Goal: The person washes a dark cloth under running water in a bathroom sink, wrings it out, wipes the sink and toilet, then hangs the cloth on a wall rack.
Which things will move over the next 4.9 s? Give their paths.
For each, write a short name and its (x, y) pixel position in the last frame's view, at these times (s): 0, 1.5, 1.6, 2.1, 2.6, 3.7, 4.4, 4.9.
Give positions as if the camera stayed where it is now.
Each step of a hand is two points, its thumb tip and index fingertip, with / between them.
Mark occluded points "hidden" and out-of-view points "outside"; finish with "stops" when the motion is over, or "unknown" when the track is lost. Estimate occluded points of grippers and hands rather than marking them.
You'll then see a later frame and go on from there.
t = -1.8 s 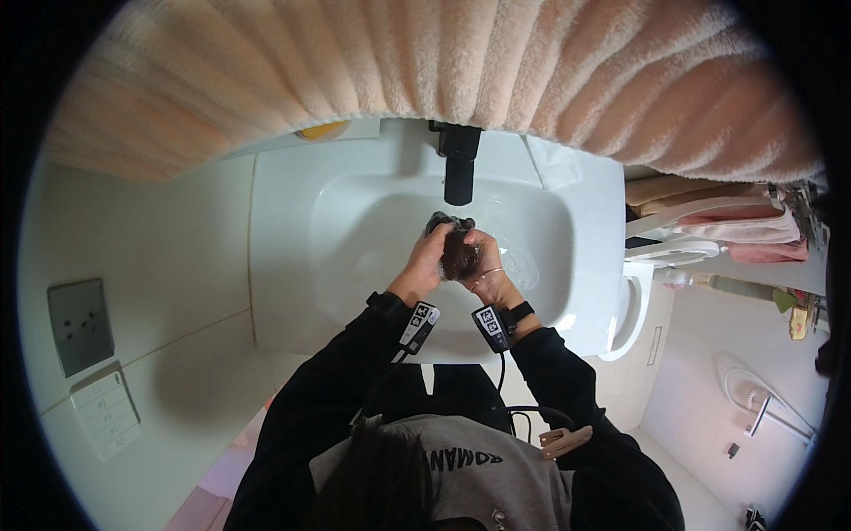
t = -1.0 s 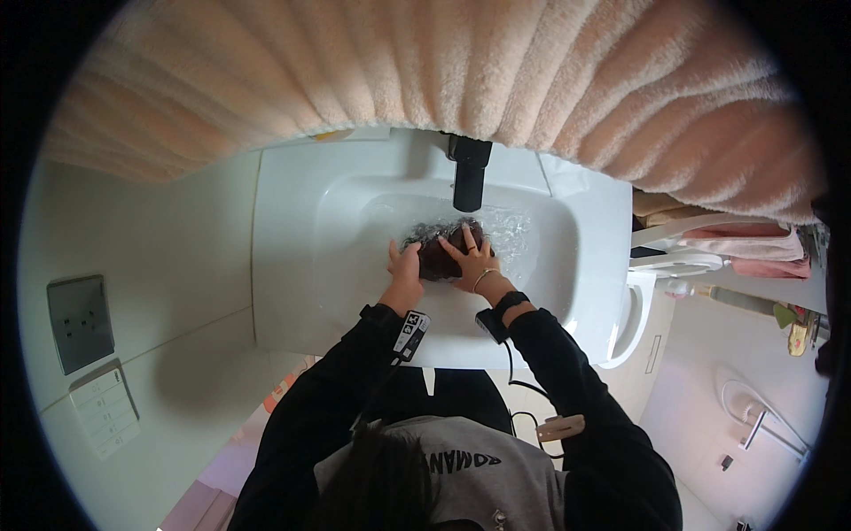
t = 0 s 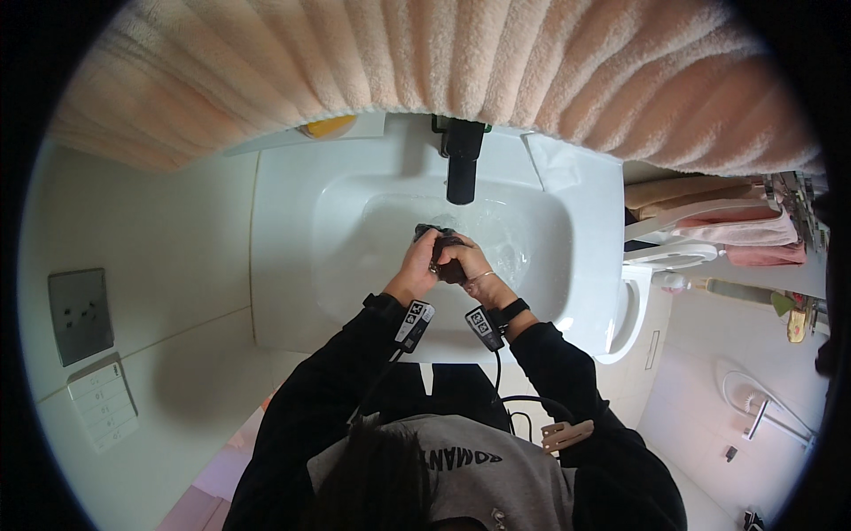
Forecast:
dark brown cloth: (445, 255) (427, 253) (425, 255) (417, 247) (402, 241) (415, 236) (426, 235) (464, 201)
left hand: (436, 232)/(445, 235) (370, 254)/(373, 251) (395, 264)/(397, 267) (428, 254)/(433, 266) (419, 226)/(451, 232) (429, 256)/(433, 253) (407, 237)/(424, 229) (425, 211)/(443, 208)
right hand: (442, 255)/(438, 244) (500, 252)/(511, 234) (478, 270)/(481, 246) (462, 265)/(471, 221) (433, 269)/(432, 250) (452, 262)/(457, 231) (458, 254)/(454, 237) (492, 201)/(487, 155)

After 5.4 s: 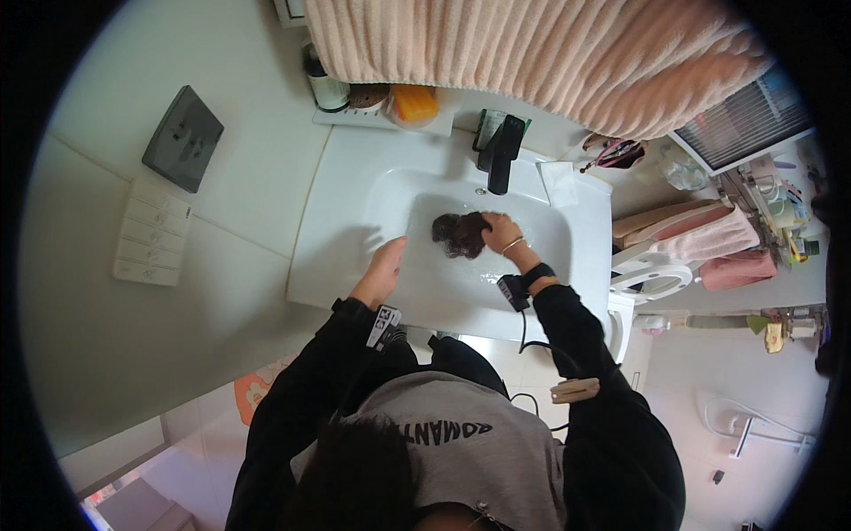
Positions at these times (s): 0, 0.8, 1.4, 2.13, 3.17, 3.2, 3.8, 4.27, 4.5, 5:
dark brown cloth: (461, 234) (461, 241) (494, 180) (486, 216) (491, 231) (493, 233) (501, 241) (481, 233) (481, 233) (476, 241)
left hand: (407, 249)/(407, 241) (476, 266)/(454, 236) (492, 223)/(477, 186) (473, 212)/(473, 189) (471, 248)/(476, 204) (469, 252)/(481, 203) (480, 217)/(503, 204) (469, 223)/(478, 216) (468, 237)/(472, 220) (478, 265)/(461, 247)
right hand: (485, 228)/(481, 214) (463, 248)/(459, 243) (540, 152)/(522, 157) (520, 234)/(510, 233) (487, 232)/(479, 229) (488, 233)/(480, 230) (489, 245)/(489, 237) (476, 250)/(485, 221) (480, 242)/(485, 224) (486, 240)/(481, 229)

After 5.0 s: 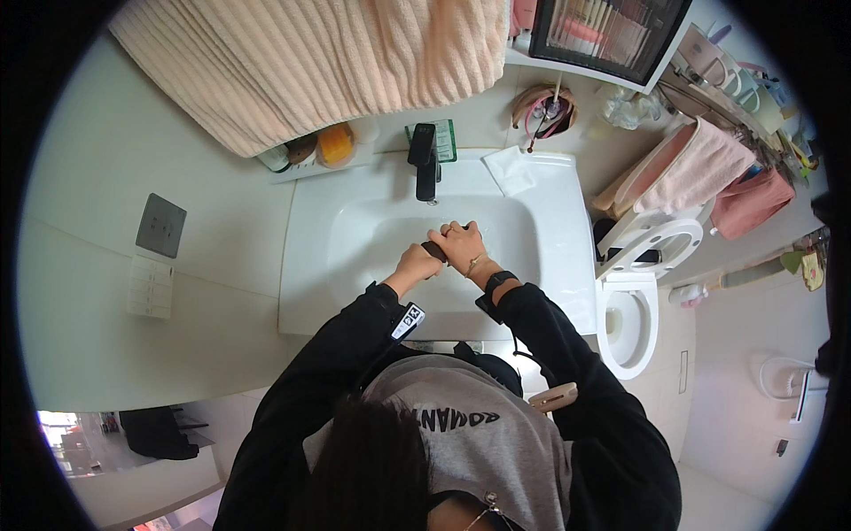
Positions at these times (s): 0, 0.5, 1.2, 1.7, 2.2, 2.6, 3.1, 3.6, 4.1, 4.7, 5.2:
dark brown cloth: (435, 250) (436, 227) (422, 236) (432, 240) (433, 236) (437, 219) (415, 241) (409, 236) (424, 229) (434, 228) (423, 237)
left hand: (440, 272)/(427, 258) (412, 250)/(422, 212) (399, 223)/(403, 214) (422, 246)/(417, 232) (431, 253)/(424, 230) (416, 246)/(414, 205) (393, 226)/(413, 206) (391, 231)/(396, 222) (407, 231)/(405, 224) (430, 254)/(420, 254) (422, 255)/(415, 254)
right hand: (443, 246)/(433, 237) (430, 233)/(435, 203) (418, 260)/(418, 222) (441, 242)/(433, 231) (445, 236)/(430, 221) (437, 228)/(436, 201) (402, 256)/(398, 234) (417, 250)/(421, 231) (431, 235)/(433, 217) (451, 218)/(448, 209) (436, 234)/(442, 224)

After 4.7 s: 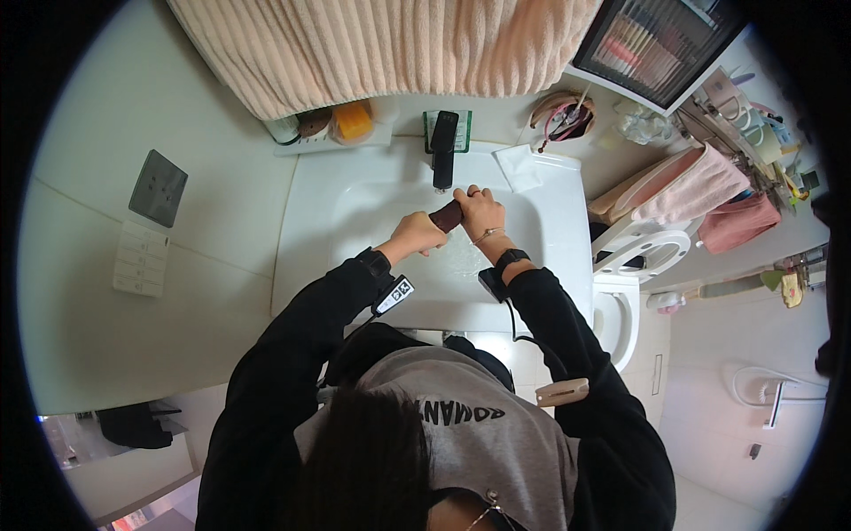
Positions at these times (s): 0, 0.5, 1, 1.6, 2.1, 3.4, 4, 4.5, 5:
dark brown cloth: (445, 216) (435, 225) (428, 232) (444, 201) (442, 210) (448, 218) (430, 282) (487, 273) (562, 353)
left hand: (440, 242)/(431, 241) (437, 243)/(429, 241) (426, 253)/(420, 254) (445, 197)/(437, 205) (441, 193)/(432, 201) (432, 200)/(443, 216) (397, 226)/(419, 220) (468, 246)/(489, 262) (558, 324)/(575, 330)
right hand: (462, 208)/(460, 199) (446, 222)/(452, 214) (445, 225)/(453, 218) (442, 211)/(446, 213) (436, 213)/(434, 226) (453, 240)/(455, 232) (419, 286)/(424, 274) (490, 308)/(497, 276) (579, 366)/(577, 359)

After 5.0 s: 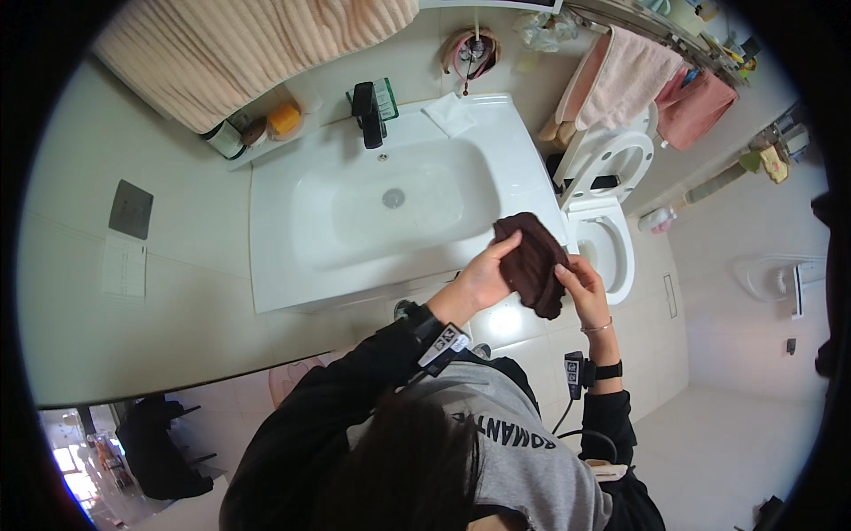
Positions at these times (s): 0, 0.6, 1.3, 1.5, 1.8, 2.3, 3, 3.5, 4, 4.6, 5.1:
dark brown cloth: (532, 263) (324, 292) (296, 291) (296, 284) (301, 274) (410, 273) (714, 427) (745, 389) (768, 350) (771, 324) (772, 322)
left hand: (516, 232)/(537, 235) (295, 271)/(311, 261) (271, 278)/(285, 267) (274, 269)/(289, 259) (276, 258)/(293, 248) (387, 248)/(418, 242) (672, 402)/(664, 392) (734, 403)/(725, 391) (764, 362)/(756, 367) (771, 341)/(765, 338) (773, 334)/(766, 335)
right hand: (555, 272)/(553, 267) (419, 224)/(423, 212) (409, 228)/(416, 212) (401, 225)/(409, 223) (380, 201)/(384, 210) (434, 284)/(424, 275) (744, 440)/(743, 425) (765, 397)/(758, 385) (775, 355)/(775, 344) (775, 331)/(773, 316) (776, 327)/(773, 313)

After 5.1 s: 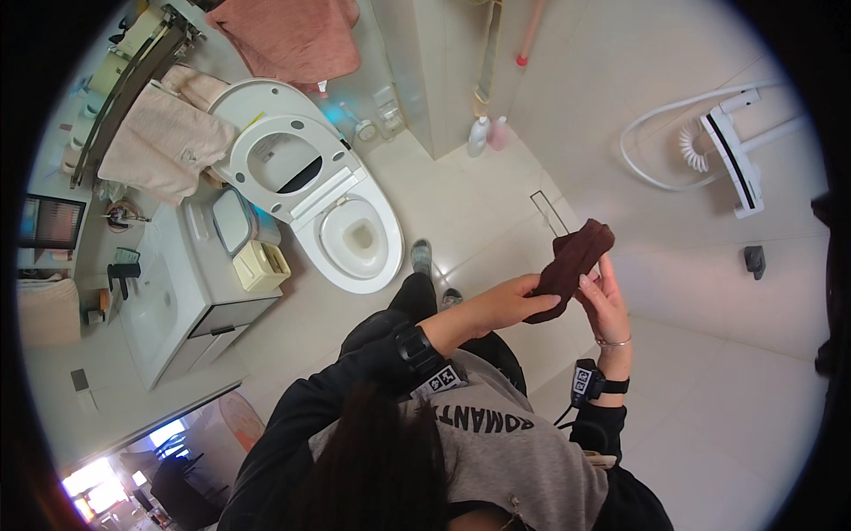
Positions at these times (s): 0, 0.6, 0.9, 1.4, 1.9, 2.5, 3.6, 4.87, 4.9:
dark brown cloth: (569, 265) (502, 247) (496, 225) (509, 213) (479, 202) (479, 160) (346, 118) (421, 58) (420, 54)
left hand: (557, 297)/(562, 293) (516, 248)/(521, 265) (494, 226)/(506, 239) (477, 189)/(512, 204) (503, 202)/(505, 206) (403, 105)/(413, 113) (368, 50)/(368, 41) (416, 54)/(421, 46) (416, 51)/(422, 42)
right hand: (585, 276)/(589, 240) (535, 246)/(531, 247) (515, 219)/(528, 220) (543, 194)/(549, 193) (500, 223)/(525, 196) (571, 150)/(562, 153) (445, 80)/(451, 48) (429, 67)/(427, 52) (422, 68)/(421, 57)

